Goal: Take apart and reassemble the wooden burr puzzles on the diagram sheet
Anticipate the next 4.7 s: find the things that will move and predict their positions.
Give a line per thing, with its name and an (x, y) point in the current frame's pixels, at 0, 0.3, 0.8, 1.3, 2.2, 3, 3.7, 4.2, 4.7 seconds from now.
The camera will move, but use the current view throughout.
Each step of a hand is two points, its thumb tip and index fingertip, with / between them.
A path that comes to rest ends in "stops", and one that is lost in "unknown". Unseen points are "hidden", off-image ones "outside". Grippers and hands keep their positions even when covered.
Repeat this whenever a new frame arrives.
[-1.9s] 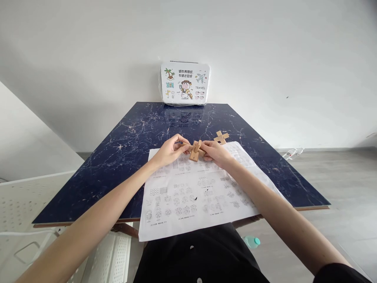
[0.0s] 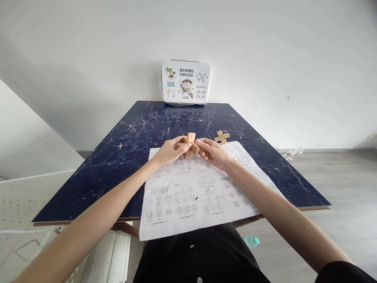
wooden burr puzzle: (191, 145) (191, 145) (192, 144) (193, 147) (204, 134) stops
left hand: (190, 145)/(192, 143) (191, 144)/(193, 143) (194, 148)/(193, 138) (195, 151)/(194, 138) (190, 144)/(188, 139) (188, 145)/(189, 147) (189, 147)/(190, 151) stops
right hand: (197, 140)/(197, 146) (196, 140)/(197, 145) (197, 139)/(195, 143) (194, 143)/(194, 148) (205, 135)/(206, 134) (197, 140)/(199, 143) stops

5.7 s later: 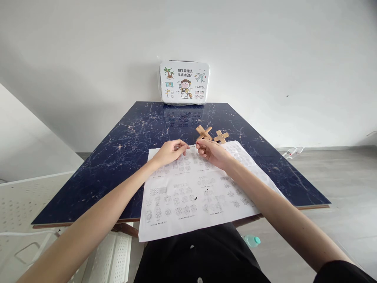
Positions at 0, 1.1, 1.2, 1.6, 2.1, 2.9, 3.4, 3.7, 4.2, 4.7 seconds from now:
right hand: (196, 140)/(198, 144) (198, 136)/(199, 142) (201, 133)/(201, 140) (212, 131)/(207, 135) (208, 134)/(208, 136) (207, 133)/(208, 135) (207, 133)/(208, 134) (205, 133)/(208, 135) (205, 132)/(206, 134) (200, 134)/(203, 137)

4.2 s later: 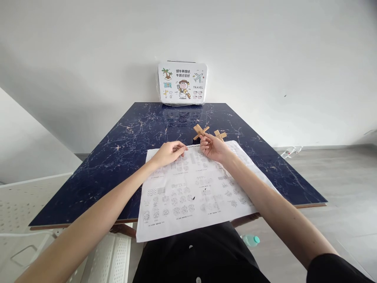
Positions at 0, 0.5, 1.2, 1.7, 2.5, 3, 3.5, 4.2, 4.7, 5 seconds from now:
wooden burr puzzle: (201, 132) (198, 131) (189, 141) (187, 144) (184, 145) stops
left hand: (187, 148)/(188, 152) (187, 148)/(187, 152) (188, 145)/(188, 135) (189, 158)/(193, 138) (189, 157)/(188, 138) (190, 160)/(187, 139) (190, 157)/(184, 139) stops
right hand: (203, 132)/(204, 134) (198, 135)/(201, 137) (195, 145)/(203, 151) (198, 146)/(207, 151) (192, 144)/(201, 150) (189, 145)/(192, 150) (187, 149)/(188, 146) stops

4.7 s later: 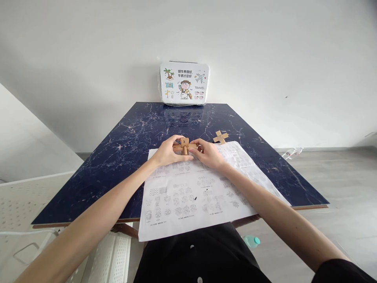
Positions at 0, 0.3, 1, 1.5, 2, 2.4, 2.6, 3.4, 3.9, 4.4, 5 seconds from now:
left hand: (191, 159)/(186, 140) (192, 159)/(185, 140) (191, 158)/(185, 140) (191, 159)/(185, 139) (190, 163)/(187, 139) (189, 163)/(188, 140) (190, 163)/(189, 140) (192, 165)/(189, 143) (192, 163)/(188, 144) (192, 161)/(187, 138) (195, 163)/(194, 134)
right hand: (189, 148)/(190, 147) (189, 150)/(189, 147) (189, 150)/(188, 148) (190, 151)/(188, 148) (189, 155)/(190, 151) (189, 155)/(190, 152) (190, 155)/(190, 152) (191, 157)/(192, 156) (191, 155)/(191, 155) (191, 150)/(190, 149) (194, 150)/(190, 149)

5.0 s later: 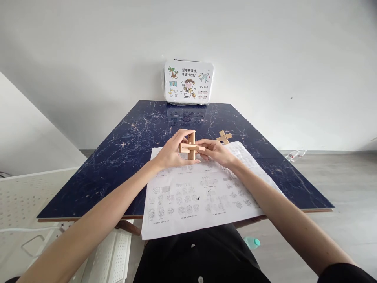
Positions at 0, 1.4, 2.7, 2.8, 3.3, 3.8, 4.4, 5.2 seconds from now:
wooden burr puzzle: (191, 147) (191, 147) (186, 145) (186, 145) (185, 144) (185, 144) (184, 145) (184, 154)
slotted wooden puzzle piece: hidden hidden (187, 146) (187, 147) (188, 151) (188, 151) (186, 151) (190, 160)
left hand: (199, 162)/(198, 133) (199, 162)/(196, 134) (196, 156)/(191, 133) (196, 157)/(191, 134) (195, 158)/(192, 136) (195, 157)/(193, 136) (195, 154)/(191, 140) (194, 144)/(178, 155)
right hand: (197, 149)/(193, 148) (202, 143)/(203, 147) (195, 145)/(193, 145) (194, 146)/(194, 146) (194, 150)/(193, 150) (194, 151)/(194, 152) (194, 148)/(193, 150) (199, 150)/(197, 154)

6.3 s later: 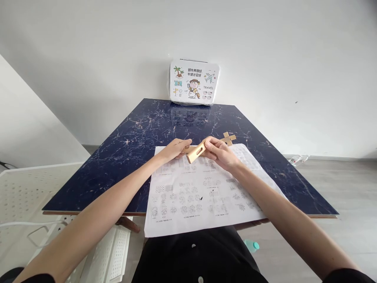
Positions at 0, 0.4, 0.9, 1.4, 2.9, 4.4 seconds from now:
wooden burr puzzle: (187, 150) (189, 151) (195, 149) (196, 157) (192, 152) (180, 145)
slotted wooden puzzle piece: (197, 153) (198, 153) (209, 142) (201, 141) (198, 149) hidden
left hand: (196, 141)/(183, 153) (197, 141)/(182, 154) (192, 136)/(181, 149) (194, 148)/(187, 158) (200, 157)/(189, 151) (181, 140)/(179, 135)
right hand: (204, 142)/(204, 149) (206, 143)/(206, 150) (213, 133)/(209, 146) (208, 136)/(208, 141) (202, 148)/(199, 148) (208, 147)/(205, 145)

